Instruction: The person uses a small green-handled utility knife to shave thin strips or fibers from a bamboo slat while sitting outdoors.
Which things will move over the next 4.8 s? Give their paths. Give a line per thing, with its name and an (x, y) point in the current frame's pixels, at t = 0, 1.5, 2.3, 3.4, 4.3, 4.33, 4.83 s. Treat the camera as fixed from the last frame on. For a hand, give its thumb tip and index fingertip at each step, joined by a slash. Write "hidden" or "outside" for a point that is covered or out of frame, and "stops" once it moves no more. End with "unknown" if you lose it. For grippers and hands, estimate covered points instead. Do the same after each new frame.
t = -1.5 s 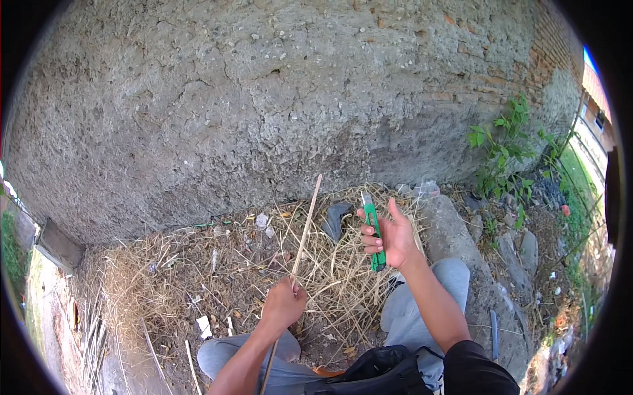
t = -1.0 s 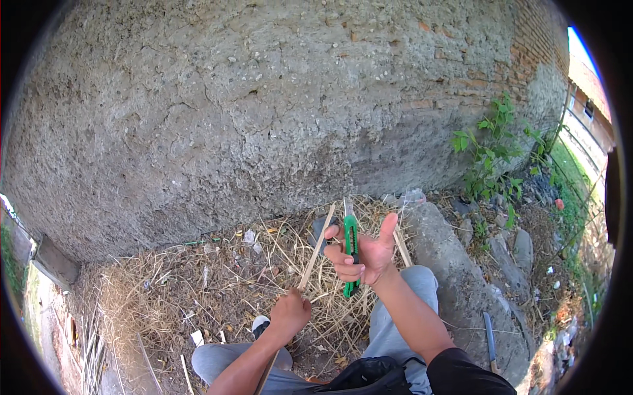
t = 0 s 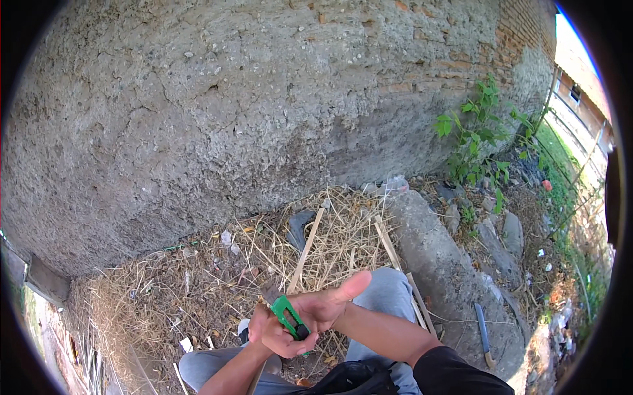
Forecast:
green utility knife: (288, 315) (313, 255) (306, 255) (320, 241) (333, 229) (331, 233) (326, 237)
long bamboo slat: (280, 311) (275, 284) (272, 297) (280, 317) (271, 290) (271, 289) (272, 284)
left hand: (309, 323)/(307, 316) (281, 288)/(276, 291) (277, 304)/(272, 304) (287, 325)/(282, 325) (272, 290)/(279, 300) (272, 289)/(280, 300) (268, 279)/(277, 295)
right hand: (372, 272)/(244, 334) (305, 257)/(305, 259) (292, 256)/(297, 257) (314, 242)/(315, 243) (325, 231)/(322, 224) (324, 235)/(320, 229) (310, 235)/(314, 233)

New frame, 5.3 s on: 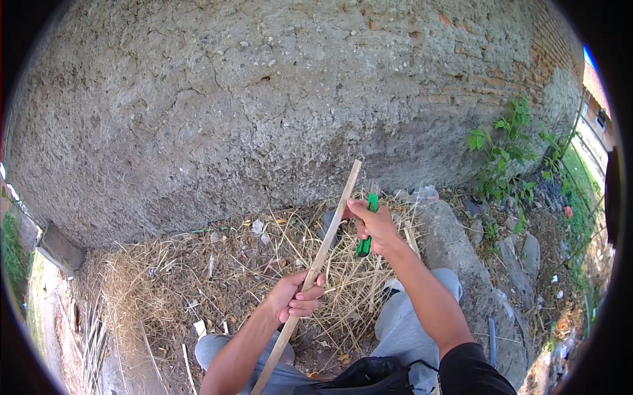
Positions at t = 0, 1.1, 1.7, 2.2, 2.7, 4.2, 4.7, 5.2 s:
green utility knife: (368, 222) (369, 217) (369, 217) (368, 218) hidden (355, 237) (352, 250) (360, 231)
long bamboo slat: (313, 275) (315, 272) (314, 271) (314, 272) hidden (309, 278) (307, 279) (314, 294)
left hand: (314, 272)/(319, 283) (306, 262)/(323, 284) stops

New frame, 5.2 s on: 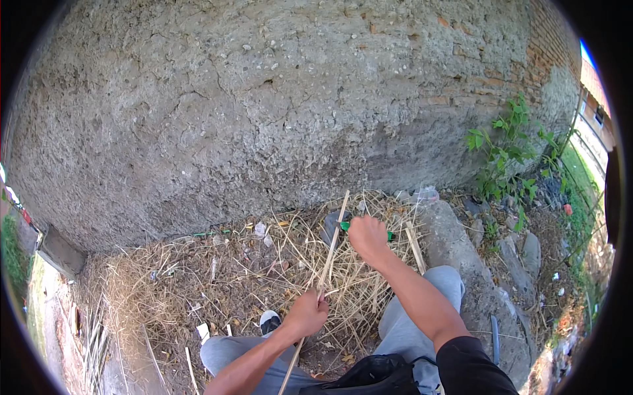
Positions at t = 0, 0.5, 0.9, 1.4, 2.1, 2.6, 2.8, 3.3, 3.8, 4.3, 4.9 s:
green utility knife: (364, 231) (352, 246) (370, 227) (366, 221) (346, 249) (357, 235) (383, 229) (354, 239) (346, 258) (339, 264) (354, 242)
long bamboo slat: (319, 294) (313, 277) (319, 301) (292, 286) (312, 281) (311, 306) (312, 323) (299, 296) (305, 288) (307, 278) (318, 291)
left hand: (322, 300)/(317, 301) (320, 286)/(315, 285) (321, 310)/(319, 307) (309, 292)/(297, 302) (319, 294)/(312, 291) (315, 319)/(308, 312) (313, 329)/(307, 324) (308, 306)/(300, 307) (312, 294)/(307, 294) (313, 285)/(309, 285) (321, 303)/(316, 297)
right hand: (353, 231)/(355, 234) (344, 249)/(343, 250) (362, 226)/(362, 228) (357, 224)/(359, 222) (339, 250)/(340, 252) (346, 236)/(347, 239) (374, 229)/(373, 230) (348, 239)/(346, 235) (336, 259)/(338, 262) (331, 266)/(332, 268) (344, 241)/(346, 244)

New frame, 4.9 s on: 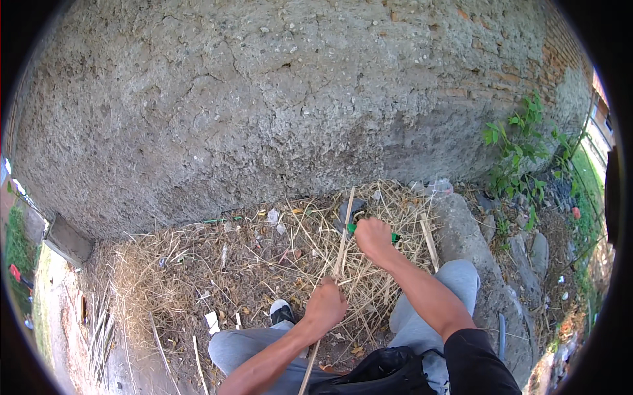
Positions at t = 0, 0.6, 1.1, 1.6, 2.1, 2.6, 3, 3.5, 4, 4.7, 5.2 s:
green utility knife: (370, 233) (386, 216) (387, 227) (366, 253) (381, 234) (392, 231) (416, 239) (371, 238) (362, 249) stops
long bamboo slat: (333, 282) (310, 300) (317, 279) (329, 275) (337, 295) (331, 310) (326, 319) (315, 280) (323, 272) (326, 269) (329, 266)
left hand: (336, 295)/(330, 288) (317, 306)/(312, 307) (335, 290)/(320, 286) (350, 286)/(335, 281) (349, 307)/(340, 303) (341, 324)/(333, 321) (335, 334)/(325, 331) (335, 284)/(322, 288) (344, 273)/(328, 280) (344, 271)/(331, 280) (345, 271)/(335, 276)
right hand: (360, 232)/(362, 234) (384, 218)/(386, 216) (381, 233)/(382, 230) (358, 252)/(359, 252) (369, 234)/(370, 238) (384, 228)/(384, 230) (403, 239)/(406, 237) (364, 238)/(362, 232) (355, 250)/(353, 248) (356, 251)/(355, 253) (356, 251)/(358, 253)

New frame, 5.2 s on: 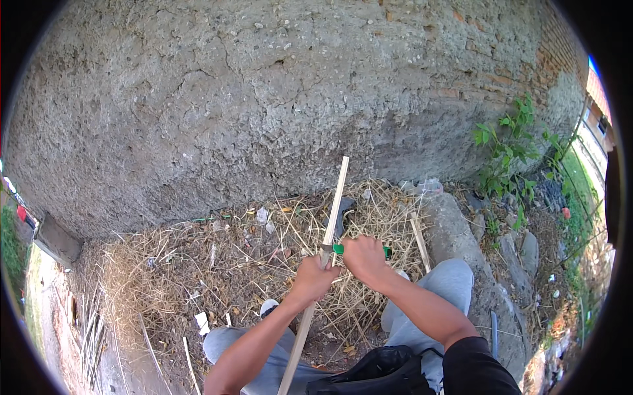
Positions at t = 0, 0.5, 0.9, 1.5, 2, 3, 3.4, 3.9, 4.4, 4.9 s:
green utility knife: (357, 251) (352, 242) (369, 221) (372, 219) (346, 253) (381, 232) (375, 226) (379, 234) (364, 234) (368, 231)
long bamboo slat: (321, 265) (321, 265) (325, 285) (297, 286) (314, 276) (319, 317) (305, 290) (313, 280) (318, 286) (320, 283)
left hand: (338, 270)/(328, 275) (339, 275)/(331, 276) (333, 296)/(325, 296) (309, 300)/(299, 301) (321, 280)/(316, 281) (323, 325)/(317, 325) (316, 302)/(307, 304) (322, 290)/(315, 290) (326, 290)/(317, 282) (327, 291)/(320, 284)
right hand: (349, 249)/(351, 251) (348, 235)/(349, 237) (364, 216)/(364, 219) (368, 226)/(367, 224) (338, 250)/(339, 254) (376, 228)/(376, 230) (371, 227)/(375, 230) (353, 235)/(369, 240) (341, 224)/(337, 227) (345, 221)/(340, 223)

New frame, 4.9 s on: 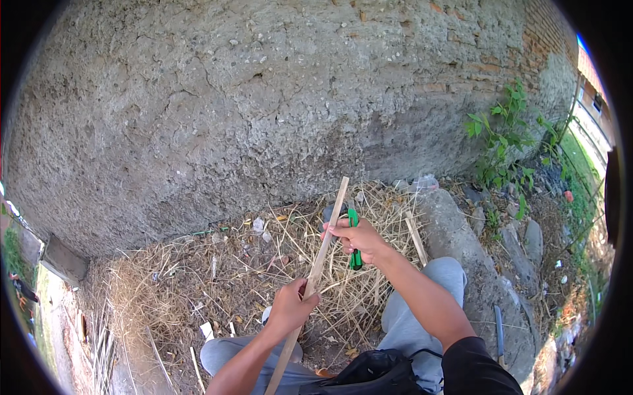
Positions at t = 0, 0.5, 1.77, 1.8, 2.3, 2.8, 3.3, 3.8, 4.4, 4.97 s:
green utility knife: (354, 235) (354, 236) (358, 235) (358, 235) (357, 232) (358, 231) (365, 224) (398, 198) (401, 198) (371, 215)
long bamboo slat: (310, 288) (310, 286) (313, 285) (316, 282) (311, 291) (311, 292) (291, 283) (297, 227) (308, 223) (268, 238)
left hand: (317, 296)/(311, 290) (317, 295)/(310, 292) (305, 276)/(311, 261) (317, 292)/(321, 277) (401, 375)/(424, 366) (308, 319)/(295, 303) (271, 333)/(261, 313) (275, 244)/(273, 235) (286, 235)/(276, 229) (264, 247)/(257, 239)
right hand: (331, 227)/(326, 229) (330, 228)/(327, 231) (333, 224)/(336, 231) (331, 224)/(335, 230) (335, 224)/(331, 225) (334, 220)/(332, 226) (342, 211)/(344, 217) (387, 170)/(381, 175) (393, 168)/(387, 172) (347, 219)/(350, 196)

